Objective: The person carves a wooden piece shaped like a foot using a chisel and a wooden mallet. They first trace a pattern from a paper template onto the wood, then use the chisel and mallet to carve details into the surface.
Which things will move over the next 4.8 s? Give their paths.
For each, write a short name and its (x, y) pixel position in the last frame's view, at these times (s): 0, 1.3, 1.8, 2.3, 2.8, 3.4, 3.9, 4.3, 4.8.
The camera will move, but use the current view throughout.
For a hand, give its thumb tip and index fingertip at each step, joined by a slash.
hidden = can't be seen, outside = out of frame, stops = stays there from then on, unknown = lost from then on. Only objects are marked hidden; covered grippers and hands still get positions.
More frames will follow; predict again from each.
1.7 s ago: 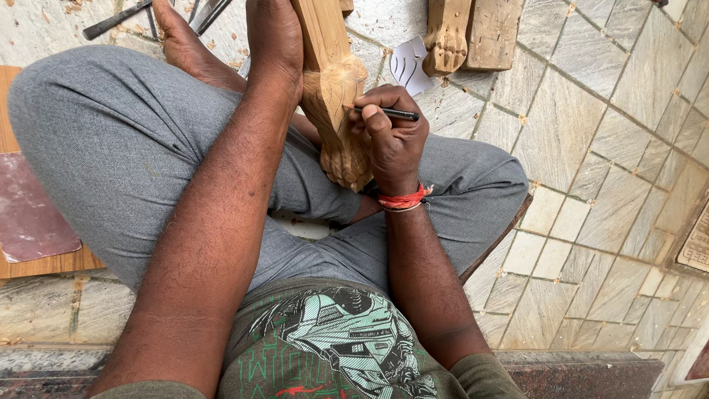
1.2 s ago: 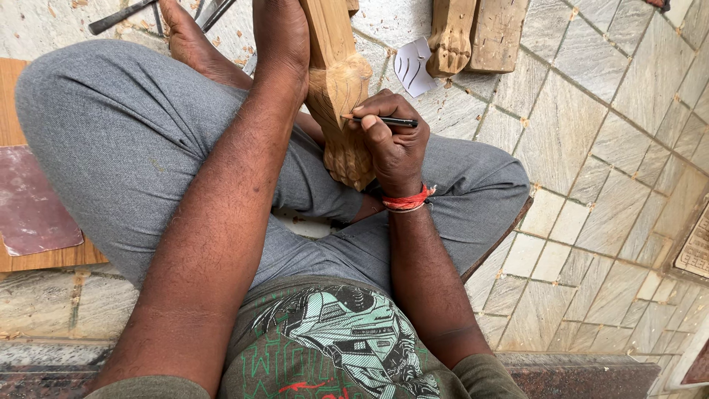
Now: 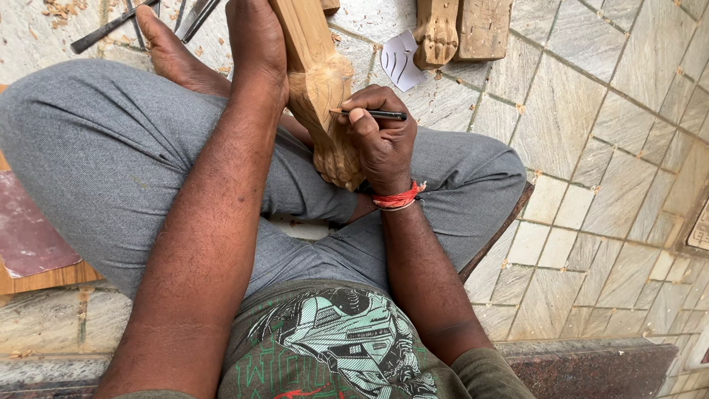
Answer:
black pencil: (371, 113) (365, 111) (369, 92) (362, 88) (365, 93) (367, 98) (363, 88) (365, 105) (375, 88)
right hand: (354, 109)/(349, 107) (346, 101)/(342, 102) (354, 79)/(349, 71) (345, 80)/(340, 78) (341, 77)/(336, 81) (351, 94)/(344, 96) (348, 86)/(343, 82) (346, 101)/(340, 102) (363, 83)/(357, 79)

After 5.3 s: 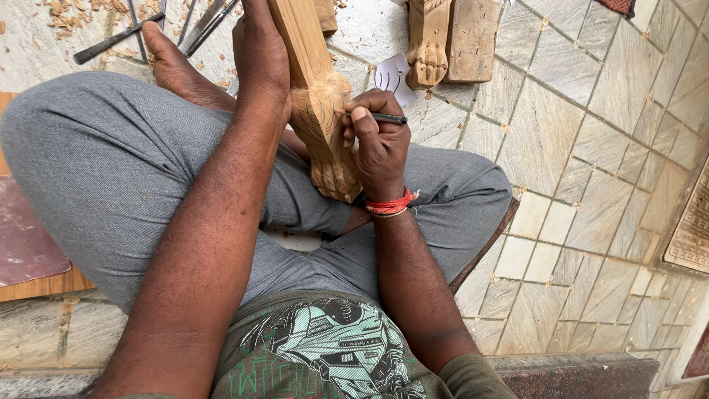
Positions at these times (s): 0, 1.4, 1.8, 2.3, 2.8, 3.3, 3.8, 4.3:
carved wooden paw-shaped leg: (318, 102) (471, 313) (354, 105) (342, 115) (346, 110) (300, 115) (294, 125) (294, 125)
black pencil: (373, 115) (467, 162) hidden hidden hidden (315, 160) (320, 141) (324, 121)
thin dark metal chisel: hidden hidden (225, 17) (225, 17) (225, 17) (225, 17) (225, 17) (252, 12)
left hand: outside/(285, 10) (336, 234)/(384, 179) (355, 148)/(318, 124) (339, 170)/(322, 141) (329, 39)/(325, 9) (162, 34)/(166, 34) (212, 57)/(183, 44) (261, 34)/(251, 32)
right hand: (360, 108)/(353, 109) (521, 260)/(541, 178) (396, 176)/(397, 148) (333, 176)/(352, 132) (319, 160)/(346, 124) (318, 169)/(325, 157) (340, 148)/(352, 127) (516, 187)/(525, 179)

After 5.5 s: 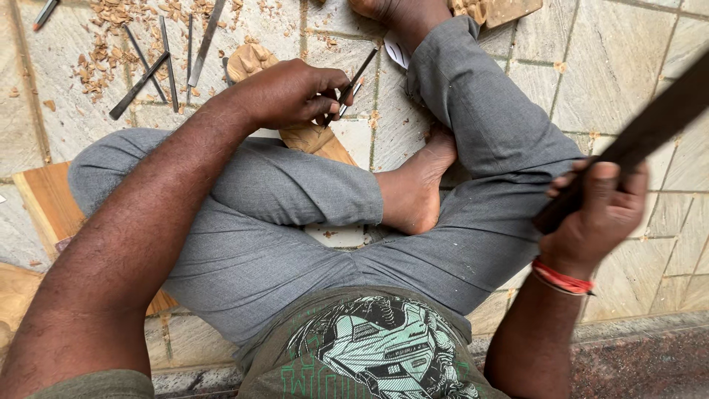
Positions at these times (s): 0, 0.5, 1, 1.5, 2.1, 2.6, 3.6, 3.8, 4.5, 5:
thin dark metal chisel: (350, 86) (358, 109) (354, 103) (350, 97) (347, 92) (341, 90) (320, 90) (317, 93) (323, 81) (344, 98)
dark wooden bar mallet: (637, 131) (425, 112) (455, 99) (445, 108) (471, 103) (406, 89) (397, 91) (384, 96) (452, 119) (457, 116)
left hand: (338, 108)/(346, 99) (337, 121)/(347, 115) (334, 116)/(344, 112) (331, 116)/(339, 109) (331, 112)/(329, 106) (318, 106)/(323, 106) (305, 112)/(306, 106) (310, 113)/(305, 107) (322, 105)/(320, 99) (324, 115)/(331, 109)
right hand: (605, 164)/(609, 155) (426, 187)/(454, 152) (440, 180)/(464, 139) (439, 176)/(458, 129) (455, 159)/(473, 116) (437, 169)/(453, 122) (425, 166)/(450, 105) (422, 171)/(443, 104) (447, 177)/(453, 145) (437, 170)/(449, 146)

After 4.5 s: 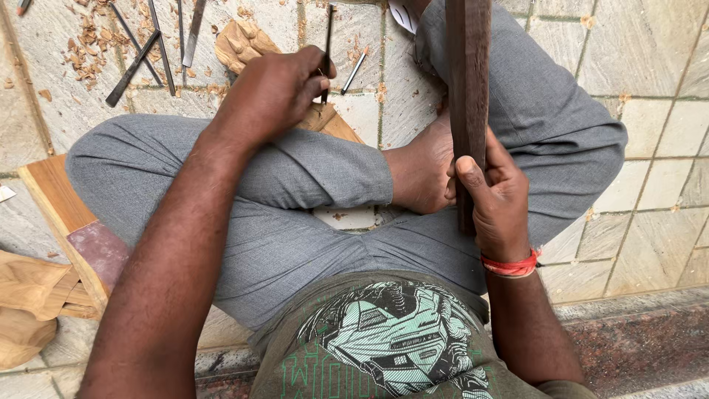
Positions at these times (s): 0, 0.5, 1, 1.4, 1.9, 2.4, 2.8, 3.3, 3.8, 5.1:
carved wooden paw-shaped leg: (290, 94) (290, 94) (290, 94) (290, 94) (290, 94) (290, 94) (290, 94) (311, 57) (354, 70) (354, 70)
thin dark metal chisel: (327, 55) (350, 73) (351, 74) (351, 68) (338, 67) (328, 71) (261, 24) (329, 29) (273, 15) (264, 59)
dark wooden bar mallet: (470, 94) (473, 92) (419, 81) (446, 81) (413, 76) (395, 73) (462, 70) (540, 89) (523, 79) (505, 63)
left hand: (326, 82)/(324, 76) (329, 93)/(336, 86) (326, 89)/(336, 79) (329, 89)/(326, 80) (325, 88)/(319, 82) (315, 89)/(313, 88) (278, 60)/(278, 61) (349, 90)/(301, 53) (300, 46)/(303, 58) (300, 61)/(285, 50)
right hand: (462, 161)/(470, 124) (451, 153)/(466, 126) (434, 156)/(465, 90) (444, 145)/(480, 74) (432, 147)/(460, 67) (429, 158)/(453, 74) (458, 159)/(498, 84) (512, 145)/(523, 105) (497, 150)/(511, 103) (480, 140)/(501, 93)

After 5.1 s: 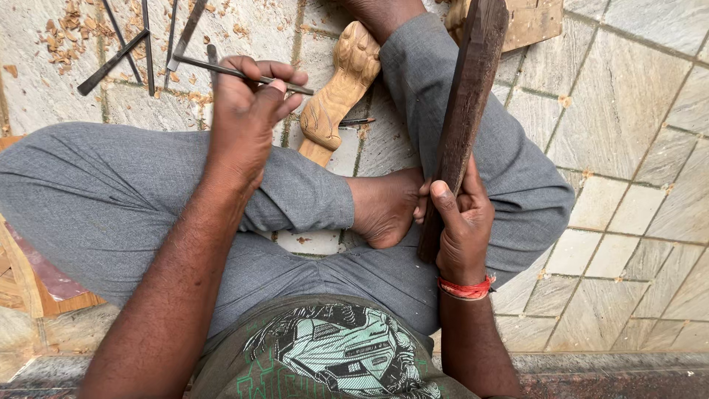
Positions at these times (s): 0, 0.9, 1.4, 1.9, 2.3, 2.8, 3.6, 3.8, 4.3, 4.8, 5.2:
carved wooden paw-shaped leg: (337, 98) (337, 98) (337, 98) (337, 98) (337, 98) (337, 98) (337, 98) (337, 98) (337, 98) (337, 98) (324, 84)
thin dark metal chisel: (244, 74) (341, 159) (345, 148) (346, 143) (345, 143) (344, 141) (335, 141) (337, 141) (336, 141) (318, 111) hidden
dark wooden bar mallet: (465, 120) (427, 220) (428, 201) (429, 188) (422, 173) (420, 166) (409, 170) (414, 177) (420, 190) (437, 145) (580, 47)
left hand: (279, 82)/(266, 70) (339, 164)/(349, 145) (341, 152)/(348, 132) (342, 149)/(348, 122) (343, 148)/(350, 125) (342, 147)/(348, 124) (331, 143)/(338, 122) (332, 145)/(338, 126) (326, 144)/(333, 130) (307, 90)/(315, 81) (315, 112)/(337, 91)
right hand: (436, 185)/(460, 144) (467, 193)/(488, 177) (442, 157)/(439, 148) (437, 130)/(439, 124) (441, 127)/(447, 127) (438, 132)/(443, 129) (428, 131)/(432, 132) (432, 136)/(434, 130) (435, 140)/(436, 129) (453, 93)/(475, 92) (591, 61)/(621, 86)

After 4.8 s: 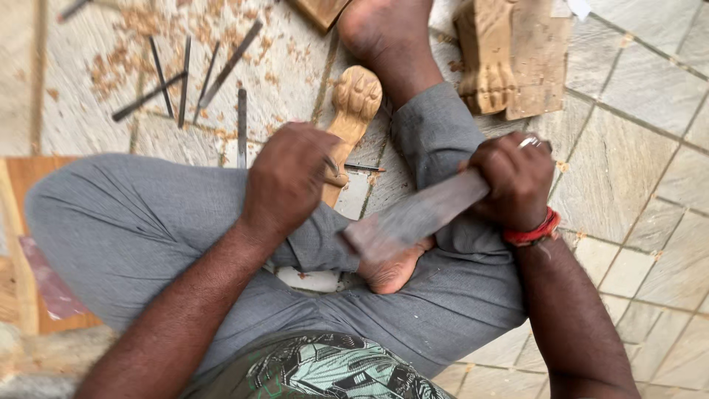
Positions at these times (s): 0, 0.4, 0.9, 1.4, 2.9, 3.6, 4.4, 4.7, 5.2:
carved wooden paw-shaped leg: (346, 131) (341, 142) (322, 127) (365, 128) stops
thin dark metal chisel: (330, 166) hidden hidden hidden (330, 108) (337, 105) (342, 101) (348, 105) (356, 114)
dark wooden bar mallet: (438, 205) (572, 137) (700, 166) outside (655, 121) (613, 131) (381, 104) (391, 102) (397, 109)
left hand: (322, 147)/(331, 140) (327, 164)/(349, 147) (341, 159)/(327, 134) (398, 141)/(356, 126) (351, 119)/(348, 95) (349, 117)/(339, 100) (351, 119)/(340, 104) (343, 122)/(343, 102) (363, 124)/(352, 109)
right hand: (456, 160)/(476, 163) (582, 150)/(608, 176) (648, 205)/(673, 225) (650, 189)/(671, 208) (584, 150)/(629, 153) (564, 142)/(677, 128) (385, 135)/(384, 70) (400, 136)/(398, 66) (414, 140)/(411, 71)

